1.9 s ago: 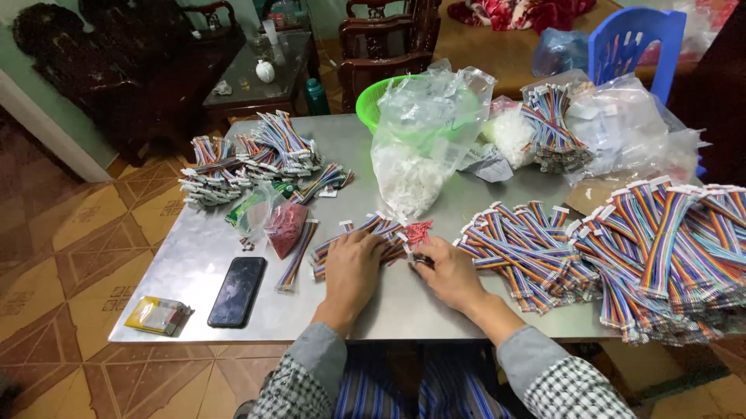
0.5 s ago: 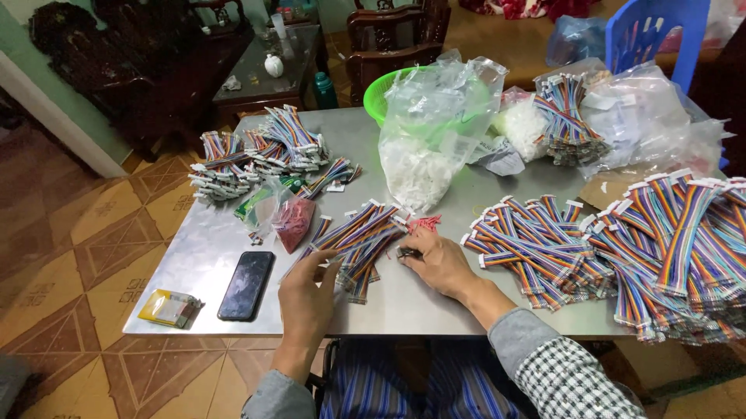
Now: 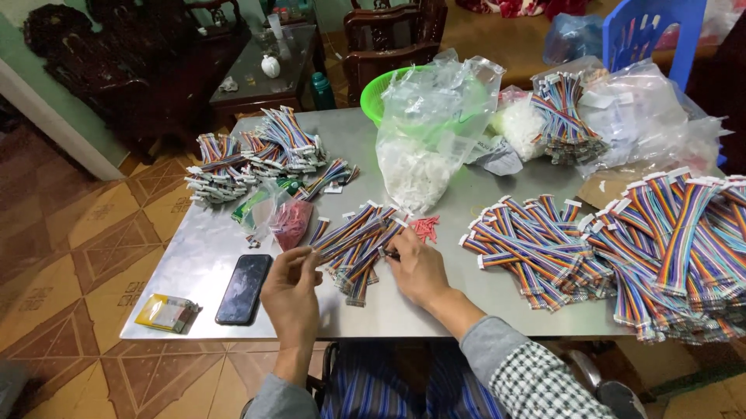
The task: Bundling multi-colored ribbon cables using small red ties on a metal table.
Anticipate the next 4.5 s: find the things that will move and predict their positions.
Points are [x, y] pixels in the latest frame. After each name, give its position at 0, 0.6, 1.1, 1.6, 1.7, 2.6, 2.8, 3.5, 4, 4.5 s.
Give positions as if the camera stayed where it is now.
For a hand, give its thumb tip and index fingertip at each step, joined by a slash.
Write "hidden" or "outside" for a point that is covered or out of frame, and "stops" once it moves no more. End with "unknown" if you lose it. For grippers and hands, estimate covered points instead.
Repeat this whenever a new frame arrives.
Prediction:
small black hand tool: [390, 253] [471, 276] [474, 289] [459, 296] [459, 295] [442, 294] [439, 294] [488, 259] [524, 233] [435, 251]
rainbow ribbon cable: [352, 236] [423, 252] [465, 265] [472, 273] [472, 272] [467, 274] [466, 274] [457, 271] [505, 237] hidden
left hand: [316, 255]/[314, 251] [377, 278]/[375, 270] [416, 289]/[416, 279] [429, 293]/[432, 284] [429, 291]/[435, 284] [423, 298]/[422, 291] [415, 290]/[404, 269] [414, 294]/[414, 286] [398, 251]/[387, 247] [395, 232]/[395, 221]
right hand: [387, 259]/[393, 253] [450, 283]/[455, 277] [449, 292]/[443, 281] [434, 302]/[429, 279] [433, 302]/[428, 279] [429, 303]/[441, 309] [432, 296]/[447, 305] [419, 299]/[431, 301] [516, 245]/[519, 229] [436, 259]/[427, 240]

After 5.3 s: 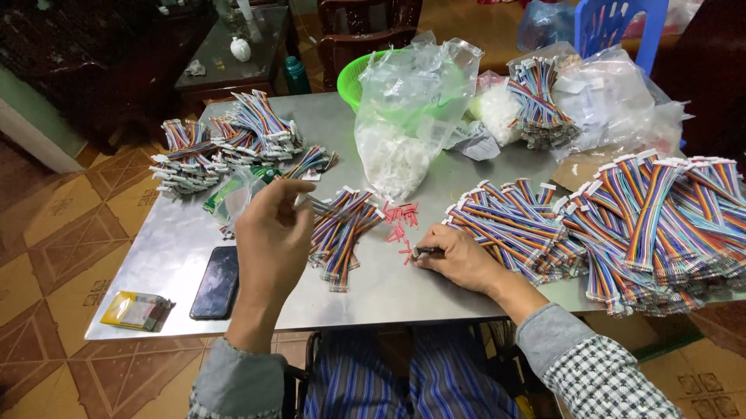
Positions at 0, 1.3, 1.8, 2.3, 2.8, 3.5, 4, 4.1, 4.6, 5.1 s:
small black hand tool: [429, 251] [447, 289] [426, 283] [427, 286] [417, 276] [414, 282] [408, 283] [412, 286] [487, 209] [435, 256]
rainbow ribbon cable: [332, 209] [434, 238] [448, 253] [450, 256] [445, 253] [451, 267] [445, 267] [445, 268] [478, 221] hidden
left hand: [303, 210]/[312, 190] [390, 275]/[384, 261] [398, 278]/[396, 266] [403, 279]/[402, 270] [397, 279]/[398, 271] [401, 282]/[397, 270] [396, 277]/[391, 272] [398, 282]/[389, 272] [361, 245]/[347, 213] [368, 211]/[356, 201]
right hand: [418, 264]/[413, 257] [423, 299]/[413, 287] [423, 286]/[403, 259] [408, 292]/[399, 272] [400, 297]/[394, 269] [410, 286]/[426, 294] [406, 289]/[418, 296] [408, 290]/[422, 297] [479, 230]/[483, 209] [424, 268]/[421, 259]

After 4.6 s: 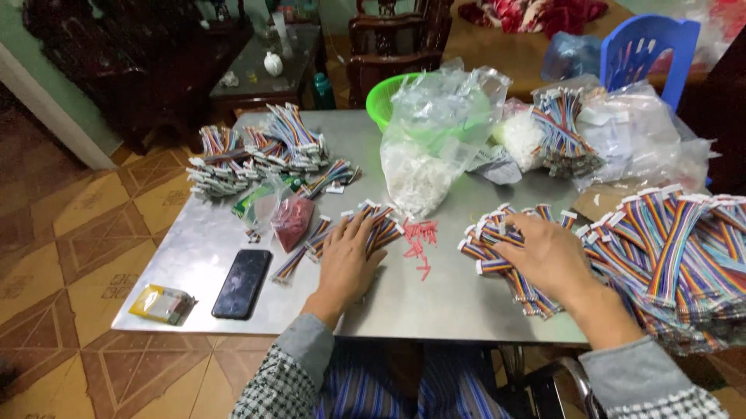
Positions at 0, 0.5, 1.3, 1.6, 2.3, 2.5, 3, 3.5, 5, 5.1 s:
small black hand tool: [511, 228] [455, 271] [439, 267] [485, 265] [459, 296] [452, 298] [446, 301] [444, 297] [436, 297] [432, 297]
rainbow ribbon cable: hidden hidden [361, 172] [414, 233] [476, 270] [476, 267] [470, 272] [475, 282] [468, 278] [467, 276]
left hand: [383, 254]/[371, 222] [390, 222]/[379, 211] [355, 179]/[363, 167] [363, 235]/[360, 225] [422, 287]/[422, 273] [424, 288]/[424, 277] [425, 290]/[429, 283] [430, 294]/[429, 284] [423, 295]/[423, 287] [420, 293]/[421, 287]
right hand: [502, 248]/[507, 228] [443, 282]/[440, 272] [442, 270]/[427, 260] [467, 267]/[458, 259] [449, 295]/[434, 269] [447, 297]/[431, 271] [431, 302]/[419, 277] [438, 296]/[456, 310] [432, 299]/[446, 308] [427, 300]/[441, 305]

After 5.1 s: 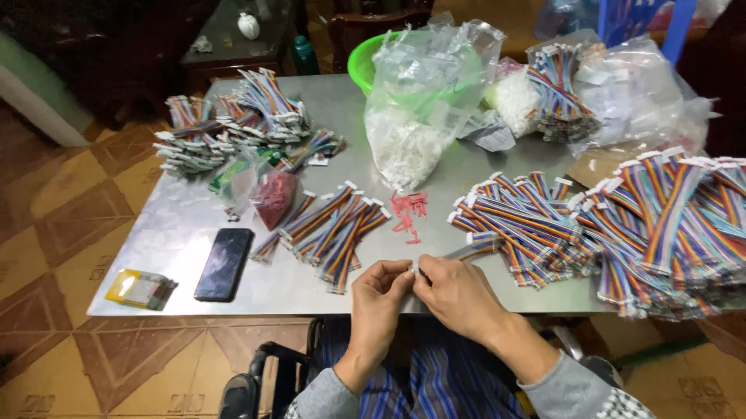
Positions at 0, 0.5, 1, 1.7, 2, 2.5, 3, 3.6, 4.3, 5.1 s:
small black hand tool: [423, 275] [518, 207] [428, 240] [438, 229] [458, 243] [447, 279] [439, 278] [433, 276] [426, 275] [449, 245]
rainbow ribbon cable: [459, 253] [491, 208] hidden hidden hidden hidden hidden hidden hidden hidden
rainbow ribbon cable: [282, 227] [282, 227] [274, 233] [330, 148] [370, 210] [469, 248] [457, 254] [459, 255] [457, 256] hidden
left hand: [411, 272]/[412, 265] [328, 210]/[330, 198] [316, 203]/[310, 190] [318, 171]/[324, 165] [362, 212]/[369, 204] [413, 262]/[415, 249] [417, 267]/[420, 258] [419, 273]/[420, 266] [410, 271]/[411, 263] [347, 198]/[341, 182]
right hand: [418, 278]/[433, 282] [511, 219]/[508, 207] [419, 248]/[416, 238] [432, 237]/[426, 221] [440, 248]/[435, 243] [441, 277]/[429, 249] [427, 283]/[411, 251] [425, 277]/[437, 285] [420, 276]/[435, 282] [440, 259]/[436, 249]

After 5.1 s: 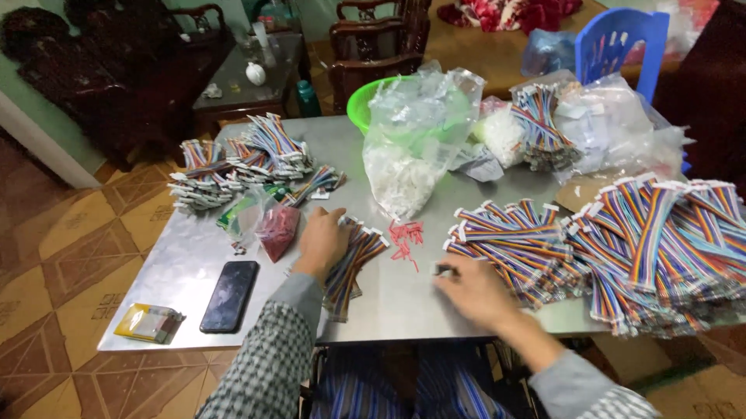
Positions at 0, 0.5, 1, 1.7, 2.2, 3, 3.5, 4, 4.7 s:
small black hand tool: [446, 270] [422, 264] [455, 280] [438, 298] [437, 294] [429, 299] [420, 297] [483, 241] [419, 258]
rainbow ribbon cable: hidden [334, 205] [402, 226] [459, 276] [459, 276] [457, 280] [452, 277] [489, 243] hidden
rainbow ribbon cable: hidden hidden [313, 249] [313, 249] [313, 249] [313, 249] [313, 249] [313, 249] [326, 205]
left hand: [349, 228]/[343, 213] [339, 207]/[343, 204] [374, 271]/[367, 251] [415, 296]/[415, 284] [413, 295]/[411, 285] [411, 296]/[411, 287] [407, 296]/[407, 290] [341, 234]/[338, 224] [340, 220]/[341, 217]
right hand: [438, 284]/[434, 274] [426, 275]/[422, 267] [435, 284]/[431, 280] [421, 306]/[418, 284] [424, 303]/[428, 300] [427, 301]/[442, 310] [414, 299]/[429, 306] [472, 253]/[481, 235] [420, 267]/[418, 258]

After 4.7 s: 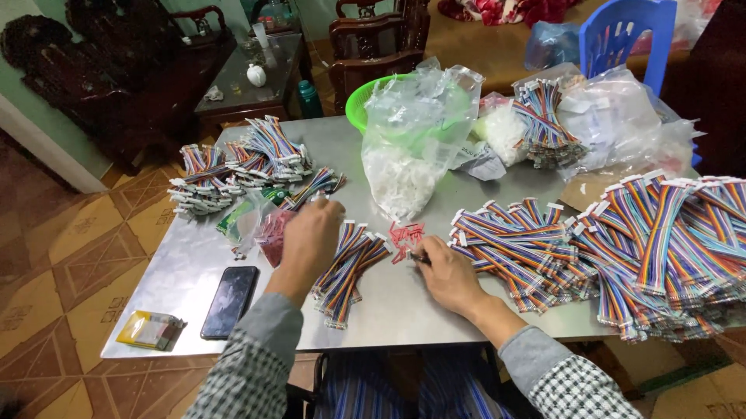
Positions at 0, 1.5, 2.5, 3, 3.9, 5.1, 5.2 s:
small black hand tool: [420, 256] [427, 310] [424, 298] [425, 284] hidden [415, 234] [420, 230]
rainbow ribbon cable: [323, 205] [459, 293] [456, 285] [424, 293] [496, 246] stops
rainbow ribbon cable: hidden hidden hidden hidden [323, 262] [327, 252] [338, 249]
left hand: [339, 220]/[340, 217] [411, 297]/[417, 291] [406, 294]/[406, 286] [393, 293]/[396, 288] [330, 289]/[333, 268] [286, 247]/[286, 234] [291, 262]/[284, 248]
right hand: [421, 265]/[418, 257] [416, 308]/[402, 282] [420, 300]/[438, 309] [412, 312]/[416, 275] [419, 245]/[412, 241] [436, 237]/[428, 240] [439, 237]/[427, 232]

